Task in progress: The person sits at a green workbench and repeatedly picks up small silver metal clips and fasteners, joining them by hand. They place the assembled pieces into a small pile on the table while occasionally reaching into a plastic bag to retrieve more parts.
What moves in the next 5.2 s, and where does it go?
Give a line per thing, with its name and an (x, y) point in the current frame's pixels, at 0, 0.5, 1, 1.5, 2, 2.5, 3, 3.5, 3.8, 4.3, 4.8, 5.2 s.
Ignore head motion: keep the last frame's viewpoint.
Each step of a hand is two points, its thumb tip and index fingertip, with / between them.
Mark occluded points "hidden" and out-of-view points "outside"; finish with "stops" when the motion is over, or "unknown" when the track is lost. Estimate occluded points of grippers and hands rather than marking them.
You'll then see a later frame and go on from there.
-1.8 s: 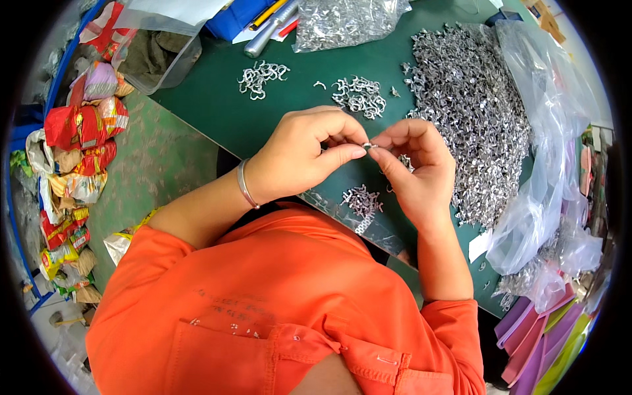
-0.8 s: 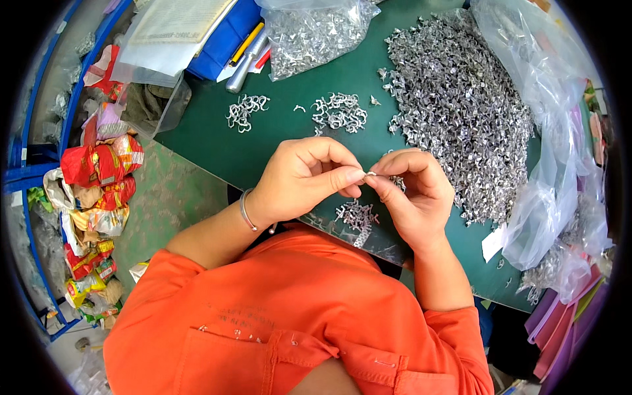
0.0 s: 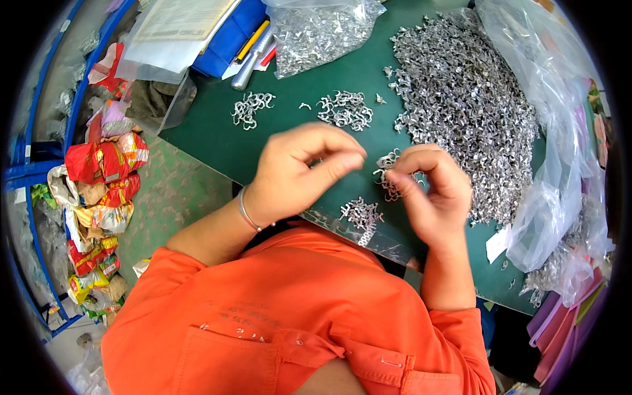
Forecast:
small curved silver clip: hidden (341, 146) (343, 148) (370, 172) (371, 165) (375, 173) (456, 152) hidden hidden hidden hidden hidden
small silver clip: hidden hidden hidden hidden hidden hidden hidden hidden hidden (367, 158) (374, 186) (378, 199)
left hand: (347, 157)/(350, 152) (326, 129)/(324, 120) (338, 148)/(340, 138) (360, 183)/(362, 172) (357, 172)/(363, 160) (356, 176)/(361, 172) (343, 141)/(344, 134) (344, 163)/(346, 159) (341, 164)/(345, 157) (354, 164)/(353, 139) (361, 188)/(365, 164) (311, 150)/(315, 134)
right hand: (390, 172)/(400, 169) (421, 164)/(425, 160) (399, 168)/(402, 164) (379, 175)/(390, 168) (382, 171)/(395, 159) (380, 176)/(396, 167) (463, 157)/(476, 153) unknown

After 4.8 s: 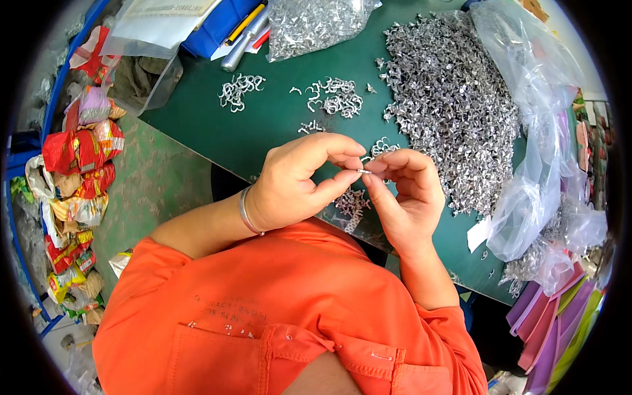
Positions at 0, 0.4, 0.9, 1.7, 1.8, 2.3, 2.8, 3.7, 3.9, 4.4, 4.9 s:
small silver clip: (363, 172) (365, 186) hidden hidden hidden hidden hidden hidden hidden hidden hidden
left hand: (350, 174)/(356, 150) (300, 135)/(305, 119) (305, 152)/(307, 149) (328, 174)/(324, 166) (303, 142)/(299, 137) (317, 152)/(318, 144) (338, 163)/(338, 162) (320, 146)/(318, 139) (329, 153)/(328, 146) (322, 136)/(329, 124) (319, 142)/(320, 138)
right hand: (364, 177)/(381, 157) (372, 188)/(381, 183) (356, 180)/(359, 175) (346, 180)/(358, 174) (350, 185)/(355, 179) (355, 179)/(357, 176) (350, 178)/(362, 172) (359, 188)/(359, 184) (357, 175)/(361, 169) (357, 174)/(366, 167) (353, 192)/(354, 188)

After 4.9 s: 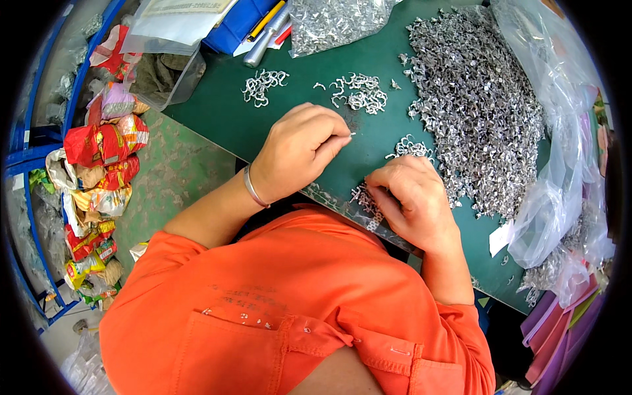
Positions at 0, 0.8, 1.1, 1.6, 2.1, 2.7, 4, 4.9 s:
small silver clip: (353, 134) (373, 175) (370, 173) (356, 195) hidden hidden hidden hidden
small silver clip: hidden hidden hidden hidden hidden (376, 172) (363, 164) hidden
left hand: (342, 137)/(343, 134) (359, 180)/(362, 172) (358, 181)/(364, 165) (350, 195)/(355, 191) (356, 178)/(359, 174) (362, 172)/(365, 169) (350, 170)/(352, 164) (337, 133)/(341, 123)
right hand: (376, 189)/(377, 185) (376, 176)/(387, 174) (379, 176)/(388, 177) (402, 162)/(410, 157) (404, 165)/(407, 161) (380, 174)/(395, 156) (373, 176)/(378, 168) (383, 186)/(384, 187)

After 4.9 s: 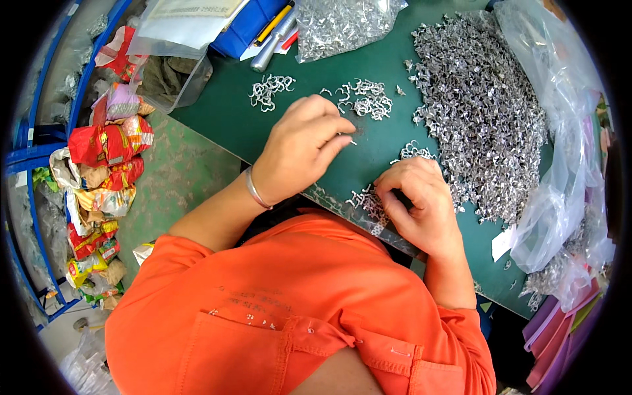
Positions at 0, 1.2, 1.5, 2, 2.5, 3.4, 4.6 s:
left hand: (344, 138)/(348, 129) (334, 102)/(342, 92) (323, 103)/(328, 99) (325, 113)/(329, 104) (373, 197)/(379, 182) (333, 103)/(331, 98) (335, 128)/(335, 124)
right hand: (389, 192)/(389, 193) (417, 171)/(416, 162) (590, 165)/(595, 157) unknown

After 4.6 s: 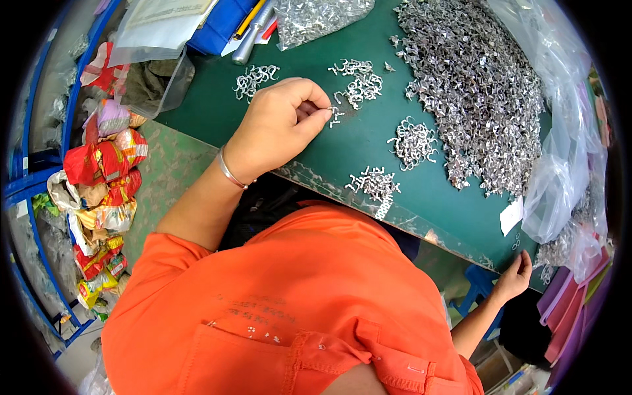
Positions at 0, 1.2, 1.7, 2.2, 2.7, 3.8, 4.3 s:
small curved silver clip: hidden (383, 158) (299, 86) hidden hidden hidden hidden
small silver clip: hidden hidden hidden (338, 113) (375, 149) hidden hidden
left hand: (325, 113)/(325, 108) (369, 160)/(376, 149) (285, 91)/(283, 87) (331, 114)/(328, 102) (369, 149)/(368, 149) (328, 119)/(329, 108) (374, 155)/(376, 148)
right hand: (520, 256)/(523, 252) (385, 160)/(390, 149) (402, 151)/(403, 135) (403, 147)/(406, 139) (382, 158)/(383, 141) (392, 186)/(390, 180) (385, 159)/(389, 150)

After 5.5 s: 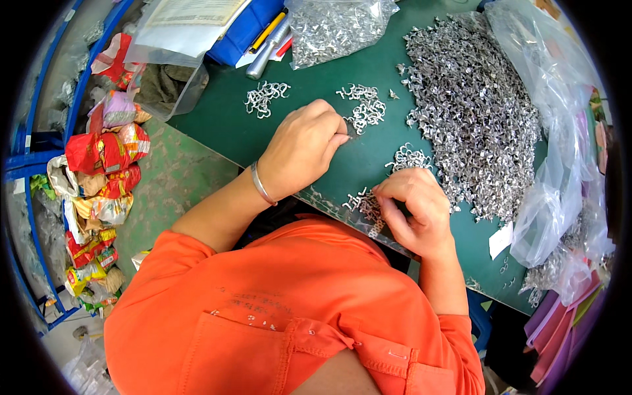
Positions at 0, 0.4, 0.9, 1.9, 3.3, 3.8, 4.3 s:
left hand: (343, 137)/(343, 129) (374, 179)/(374, 171) (369, 183)/(373, 167) (351, 144)/(355, 133) (372, 169)/(377, 151) (370, 162)/(373, 151) (335, 126)/(336, 119)
right hand: (384, 196)/(384, 194) (385, 180)/(389, 174) (388, 186)/(399, 181) (409, 168)/(409, 162) (387, 167)/(398, 157) (402, 160)/(409, 146) (439, 161)/(444, 152)

